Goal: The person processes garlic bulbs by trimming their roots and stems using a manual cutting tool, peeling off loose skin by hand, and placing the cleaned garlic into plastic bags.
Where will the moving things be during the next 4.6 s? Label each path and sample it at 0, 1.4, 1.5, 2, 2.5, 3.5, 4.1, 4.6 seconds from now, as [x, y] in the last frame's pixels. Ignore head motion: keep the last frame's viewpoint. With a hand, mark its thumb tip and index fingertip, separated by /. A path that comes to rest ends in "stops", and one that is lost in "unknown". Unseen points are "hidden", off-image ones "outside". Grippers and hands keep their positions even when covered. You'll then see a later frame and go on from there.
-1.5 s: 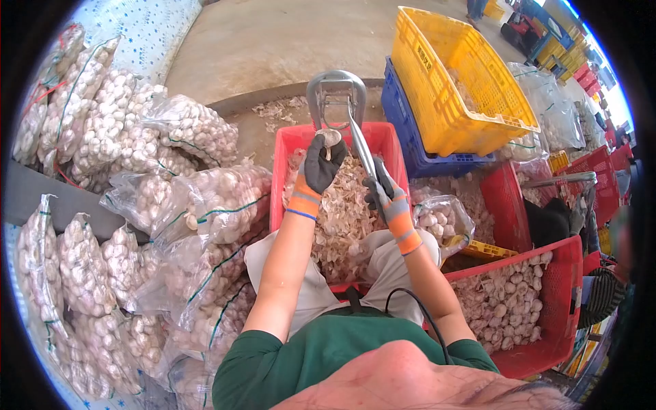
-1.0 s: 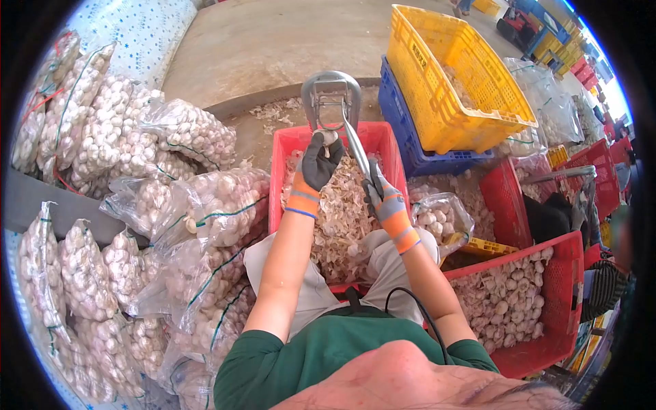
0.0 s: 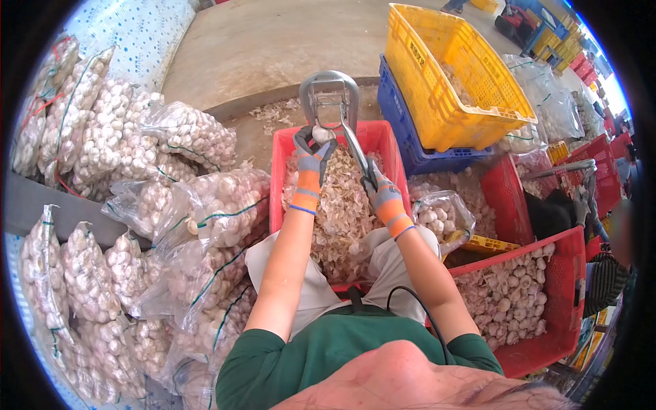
garlic bulb: [322, 134] [351, 190] [353, 198] [350, 198] [336, 215] [331, 203] [335, 208] [351, 208]
left hand: [331, 141]/[312, 127] [356, 199]/[351, 182] [350, 195]/[351, 187] [355, 205]/[344, 199] [325, 202]/[336, 198] [317, 198]/[331, 199] [319, 196]/[338, 191] [334, 205]/[344, 193]
right hand: [367, 180]/[371, 160] [361, 192]/[357, 185] [363, 190]/[360, 184] [365, 188]/[355, 197] [345, 204]/[344, 189] [358, 196]/[355, 187] [344, 209]/[337, 202] [362, 193]/[360, 183]

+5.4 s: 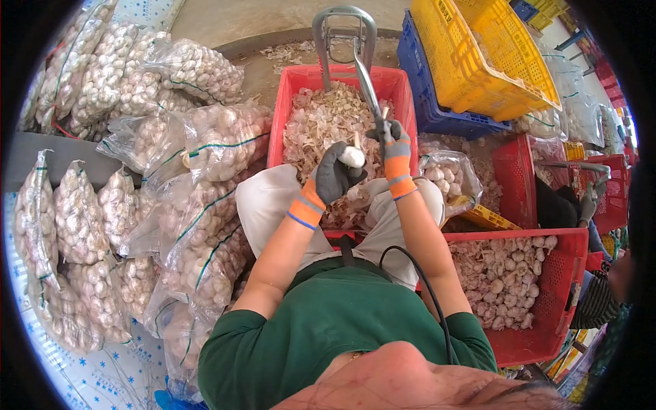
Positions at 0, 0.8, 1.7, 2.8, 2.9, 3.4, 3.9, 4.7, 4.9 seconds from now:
garlic bulb: [353, 157] [336, 142] [343, 147] [333, 78] [332, 79] [332, 80] [353, 107] hidden hidden
metal garlic cutter lever: [369, 93] [369, 93] [369, 93] [372, 82] [371, 80] [368, 86] [373, 96] stops
left hand: [337, 144]/[354, 149] [318, 135]/[344, 137] [356, 154]/[343, 135] [342, 78]/[332, 70] [341, 77]/[331, 70] [343, 80]/[331, 71] [351, 111]/[346, 93] [413, 154]/[417, 146] [422, 172]/[407, 172]
right hand: [381, 122]/[376, 120] [359, 138]/[364, 126] [354, 142]/[349, 133] [384, 113]/[389, 93] [382, 120]/[389, 96] [376, 127]/[383, 102] [379, 125]/[399, 107] [477, 179]/[486, 179] [473, 187]/[478, 186]

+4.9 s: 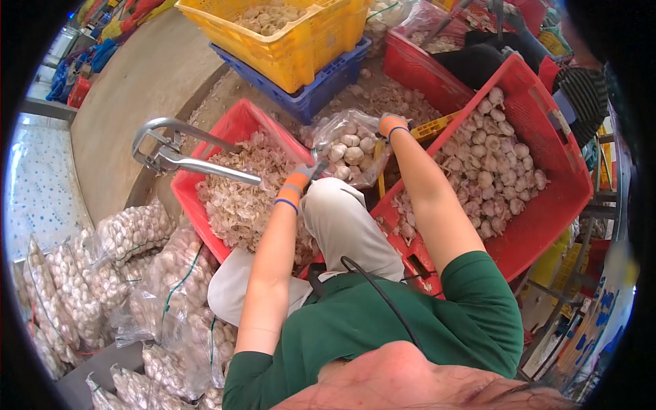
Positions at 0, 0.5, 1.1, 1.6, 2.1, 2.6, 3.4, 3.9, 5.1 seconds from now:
garlic bulb: hidden hidden hidden hidden hidden hidden [472, 204] [341, 189] [174, 187]
metal garlic cutter lever: [213, 169] [213, 169] [213, 169] [213, 169] [213, 169] [213, 169] [213, 169] [213, 169] [180, 181]
open clear plastic bag of garlic: [350, 148] [340, 133] [346, 131] stops
left hand: [322, 163]/[314, 173] [293, 144]/[295, 147] [301, 140]/[299, 131] [289, 124]/[290, 124] [335, 155]/[331, 135] [289, 130]/[272, 109] [252, 211]/[246, 197] [296, 228]/[282, 193] [169, 192]/[172, 184]
right hand: [380, 127]/[385, 119] [371, 100]/[375, 104] [394, 104]/[390, 94] [397, 103]/[395, 92] [393, 128]/[396, 99] [436, 149]/[441, 131] [466, 203]/[486, 200] [356, 197]/[337, 161] [206, 201]/[197, 173]

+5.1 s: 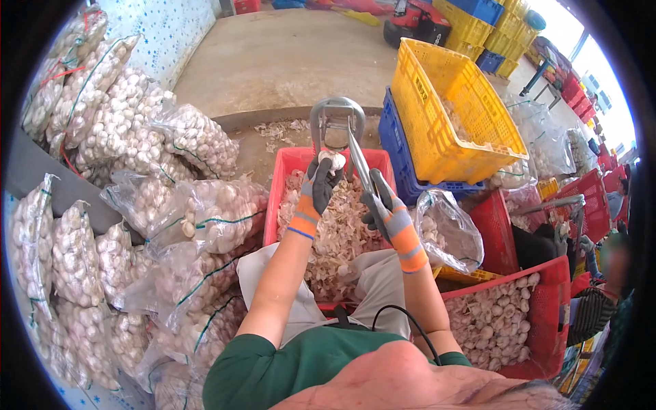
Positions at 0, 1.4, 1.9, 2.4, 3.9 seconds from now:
garlic bulb: [332, 161] [334, 159] [331, 160] [330, 166] [351, 220]
metal garlic cutter lever: [362, 167] [357, 170] [354, 172] [356, 176] [359, 181]
left hand: [326, 160]/[331, 158] [328, 157]/[333, 155] [328, 159]/[330, 157] [328, 173]/[323, 154] [339, 219]/[347, 222]
right hand: [371, 199]/[375, 176] [362, 208]/[370, 185] [360, 201]/[367, 179] [362, 212]/[371, 190] [366, 212]/[357, 208]

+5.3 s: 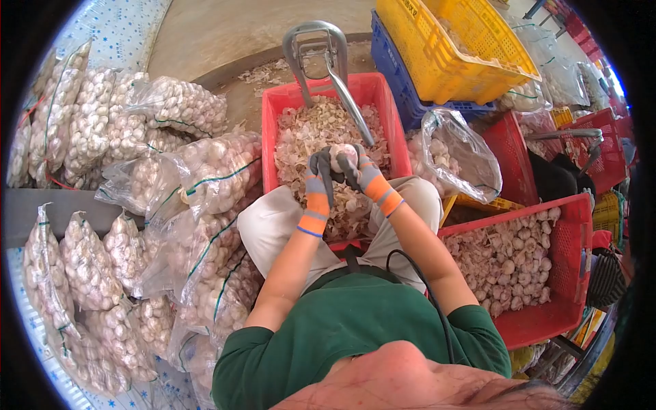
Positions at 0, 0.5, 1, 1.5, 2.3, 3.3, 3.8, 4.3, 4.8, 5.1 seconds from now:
left hand: [329, 156]/[328, 148] [343, 170]/[343, 149] [340, 168]/[325, 141] [351, 179]/[337, 149] [347, 173]/[331, 153] [315, 157]/[338, 153] [325, 156]/[338, 150] [321, 154]/[340, 156] [329, 158]/[334, 152] [349, 175]/[337, 149]
right hand: [348, 154]/[347, 147] [353, 151]/[346, 146] [352, 146]/[345, 149] [344, 157]/[347, 155] [346, 153]/[342, 152] [337, 170]/[344, 137] [349, 153]/[348, 145] [349, 155]/[351, 147] [352, 154]/[357, 151] [356, 146]/[344, 150]

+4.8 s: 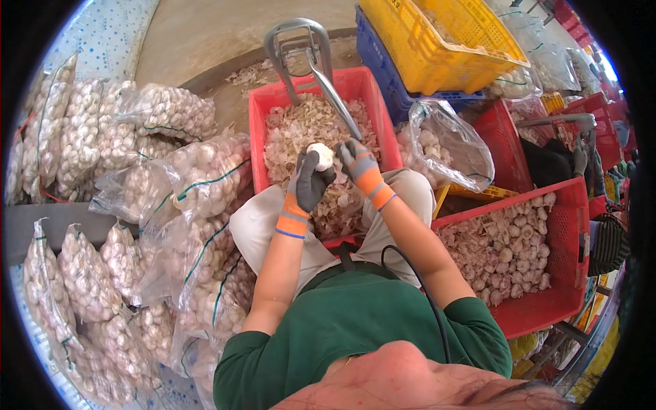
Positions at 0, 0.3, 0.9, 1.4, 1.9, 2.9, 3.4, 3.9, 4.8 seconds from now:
garlic bulb: [320, 157] [336, 155] [456, 143] hidden hidden hidden hidden hidden hidden
garlic bulb: hidden hidden hidden [508, 255] [502, 250] [314, 134] [299, 111] [296, 87] [298, 84]
metal garlic cutter lever: [336, 104] [336, 104] [336, 104] [336, 104] [336, 104] [336, 104] [330, 94] [327, 87] [328, 89]
left hand: [316, 155]/[321, 148] [338, 170]/[324, 145] [326, 155]/[327, 147] [350, 154]/[347, 148] [349, 157]/[347, 151] [318, 142]/[308, 125] [308, 116]/[292, 100] [295, 83]/[288, 79] [308, 82]/[295, 77]
right hand: [340, 150]/[345, 146] [343, 142]/[332, 146] [470, 147]/[470, 137] [506, 255]/[513, 261] [501, 251]/[504, 250] [340, 150]/[339, 131] [342, 120]/[349, 102] [349, 108]/[348, 94] [342, 125]/[348, 98]

